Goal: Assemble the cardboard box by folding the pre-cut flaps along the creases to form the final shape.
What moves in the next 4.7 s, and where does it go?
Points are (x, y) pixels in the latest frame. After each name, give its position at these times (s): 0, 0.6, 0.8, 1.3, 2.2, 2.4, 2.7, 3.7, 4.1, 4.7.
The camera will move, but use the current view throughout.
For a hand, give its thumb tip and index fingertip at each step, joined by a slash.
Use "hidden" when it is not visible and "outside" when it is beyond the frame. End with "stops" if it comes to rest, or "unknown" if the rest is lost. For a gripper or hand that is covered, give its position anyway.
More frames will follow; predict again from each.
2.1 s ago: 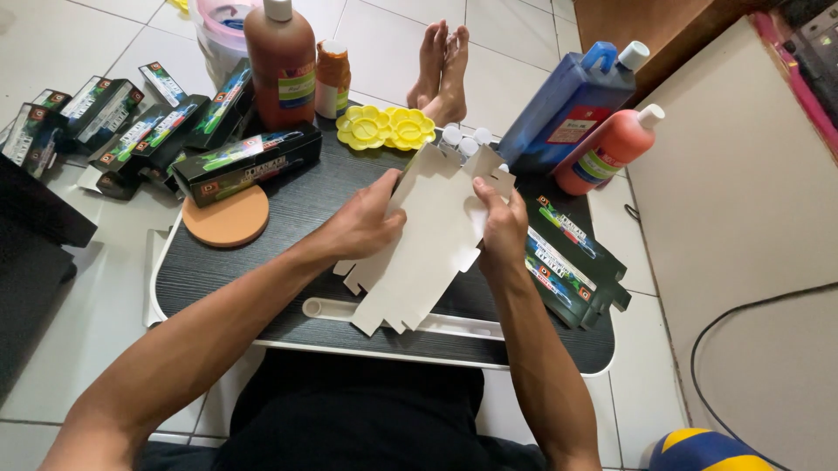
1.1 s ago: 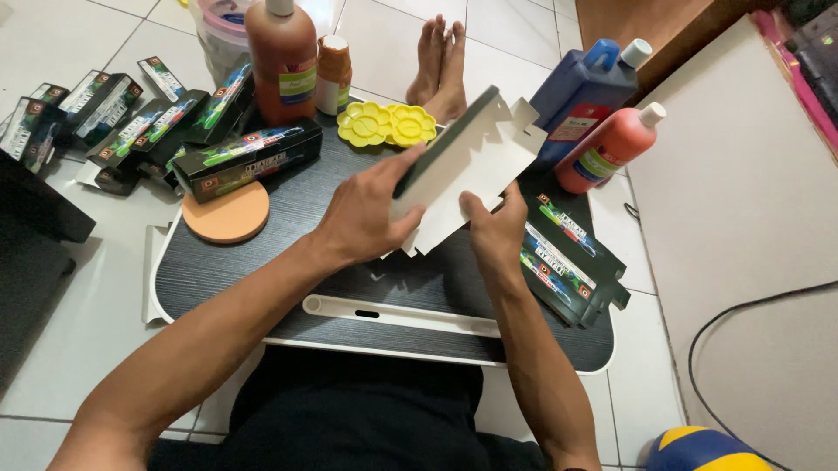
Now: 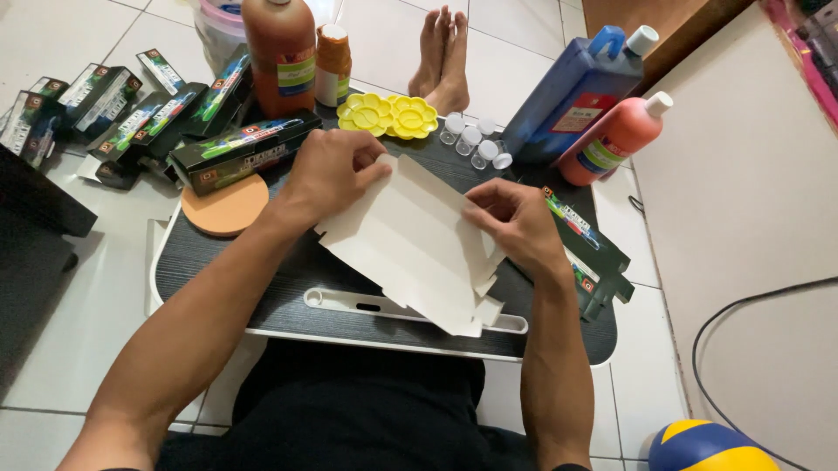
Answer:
dark green printed cardboard box with white interior: (412, 246) (411, 250) (408, 263) (418, 265) (432, 285) (436, 283) (430, 291) (435, 274) stops
left hand: (385, 163)/(382, 151) (402, 171)/(406, 161) (399, 189)/(402, 188) (417, 195)/(413, 170) (422, 201)/(413, 200) (446, 224)/(429, 213) (419, 226)/(412, 220) (411, 209)/(410, 161) (429, 221)/(422, 201) (415, 213)/(418, 188)
right hand: (463, 215)/(461, 200) (460, 218)/(453, 202) (454, 229)/(446, 215) (456, 225)/(450, 218) (456, 190)/(450, 190) (465, 187)/(461, 190) (447, 197)/(444, 200) (439, 208)/(446, 192) (448, 194)/(458, 198) (449, 193)/(459, 195)

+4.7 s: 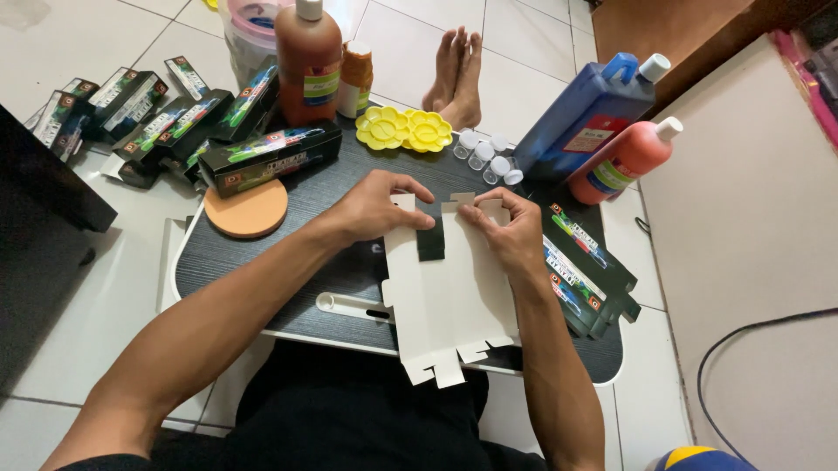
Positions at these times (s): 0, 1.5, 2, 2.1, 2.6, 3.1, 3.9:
dark green printed cardboard box with white interior: (448, 288) (455, 283) (453, 279) (454, 281) (452, 283) (452, 282) (442, 263)
left hand: (428, 223)/(431, 199) (425, 203)/(430, 194) (429, 190)/(427, 202) (429, 201)/(426, 200) (419, 217)/(419, 213) (425, 212)/(424, 204) (434, 181)/(439, 173)
right hand: (461, 205)/(470, 207) (478, 200)/(486, 204) (475, 202)/(483, 205) (476, 200)/(484, 205) (474, 201)/(484, 205) (478, 198)/(490, 202) (479, 192)/(486, 190)

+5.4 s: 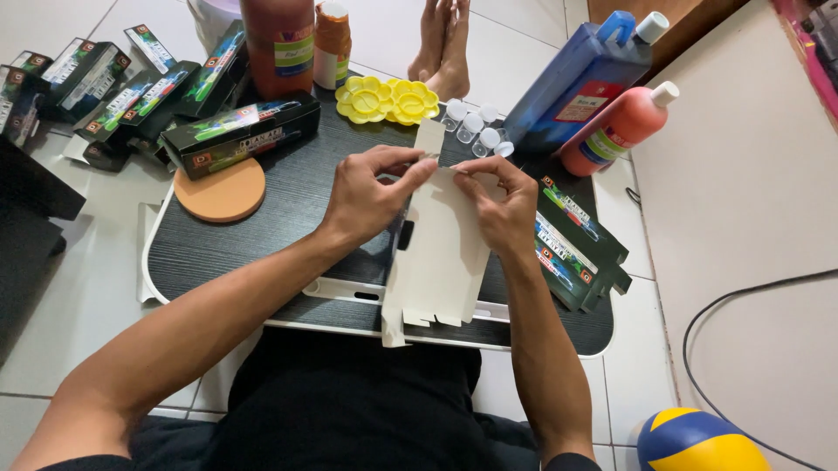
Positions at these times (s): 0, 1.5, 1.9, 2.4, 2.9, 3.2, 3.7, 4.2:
dark green printed cardboard box with white interior: (437, 246) (444, 254) (449, 256) (446, 261) (454, 258) (454, 255) (458, 249) (455, 145)
left hand: (434, 165)/(424, 151) (436, 173)/(441, 169) (439, 173)/(436, 179) (444, 179)/(440, 161) (444, 184)/(451, 167) (441, 182)/(445, 168) (436, 195)/(439, 174) (396, 118)/(386, 98)
right hand: (457, 172)/(458, 167) (460, 171)/(463, 168) (460, 175)/(465, 170) (454, 178)/(448, 166) (453, 176)/(460, 163) (461, 173)/(468, 172) (465, 167)/(467, 157) (464, 197)/(523, 114)

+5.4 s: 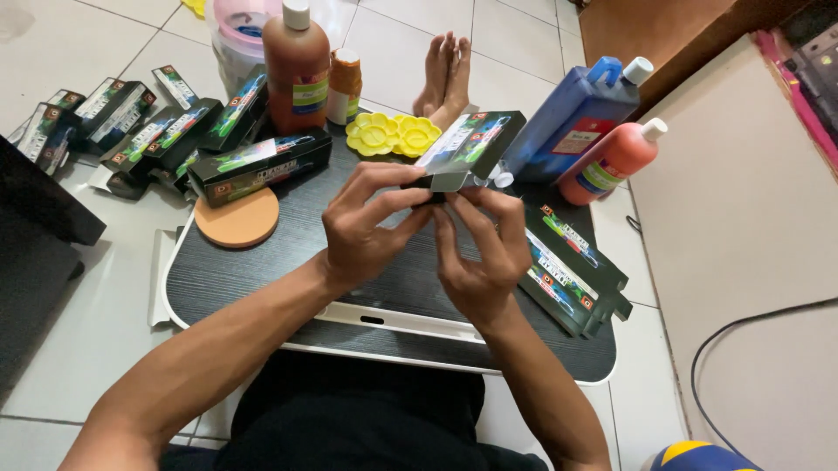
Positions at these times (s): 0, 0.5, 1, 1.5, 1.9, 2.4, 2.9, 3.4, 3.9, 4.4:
dark green printed cardboard box with white interior: (465, 154) (455, 147) (467, 155) (461, 159) (485, 148) (397, 166) (426, 217) (423, 257) (431, 259) (432, 267)
left hand: (438, 200)/(432, 192) (438, 203)/(436, 202) (439, 209)/(439, 210) (447, 209)/(444, 199) (448, 230)/(461, 204) (414, 155)/(372, 117) (456, 229)/(416, 140) (459, 237)/(436, 169) (436, 199)/(441, 170) (428, 192)/(435, 174)
right hand: (434, 204)/(446, 191) (439, 200)/(443, 201) (439, 201)/(436, 201) (436, 207)/(444, 205) (450, 203)/(458, 195) (397, 246)/(399, 259) (457, 183)/(488, 151) (465, 193)/(461, 182) (453, 183)/(453, 177) (446, 178)/(453, 180)

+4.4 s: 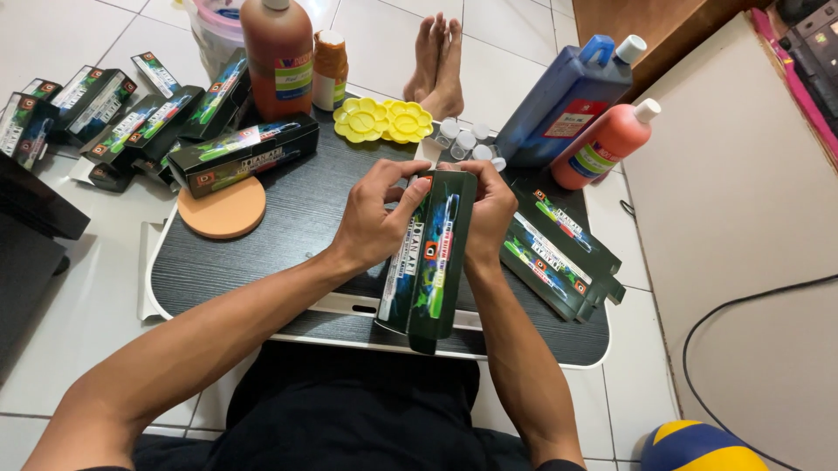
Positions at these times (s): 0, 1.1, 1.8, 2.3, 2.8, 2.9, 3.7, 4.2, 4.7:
dark green printed cardboard box with white interior: (427, 256) (425, 260) (429, 262) (426, 255) (440, 259) (440, 258) (433, 265) (426, 260) (441, 232)
right hand: (439, 164)/(447, 167) (435, 172)/(447, 165) (437, 172)/(440, 170) (427, 181)/(435, 171) (442, 179)/(448, 162) (449, 171)/(451, 159) (440, 191)/(433, 173) (435, 190)/(442, 169) (428, 188)/(435, 181)

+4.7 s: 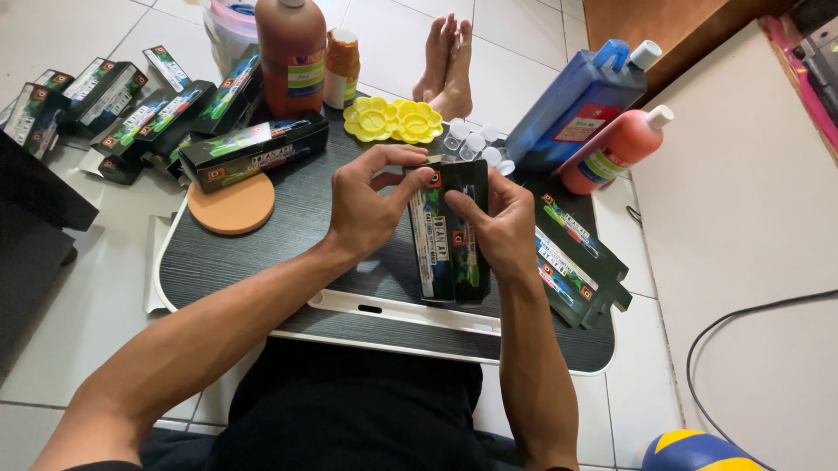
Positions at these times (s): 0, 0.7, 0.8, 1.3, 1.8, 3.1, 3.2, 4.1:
dark green printed cardboard box with white interior: (449, 233) (445, 175) (445, 179) (444, 190) (457, 143) (447, 124) (451, 123) (434, 193)
left hand: (431, 171)/(427, 153) (446, 191)/(443, 180) (446, 194)/(441, 180) (450, 209)/(443, 189) (442, 187)/(435, 182) (436, 191)/(447, 191) (439, 193)/(446, 194) (391, 148)/(389, 120)
right hand: (437, 188)/(444, 181) (477, 186)/(494, 160) (469, 181)/(473, 177) (465, 198)/(453, 207) (478, 194)/(480, 175) (437, 193)/(441, 189) (438, 191)/(440, 193) (480, 237)/(478, 246)

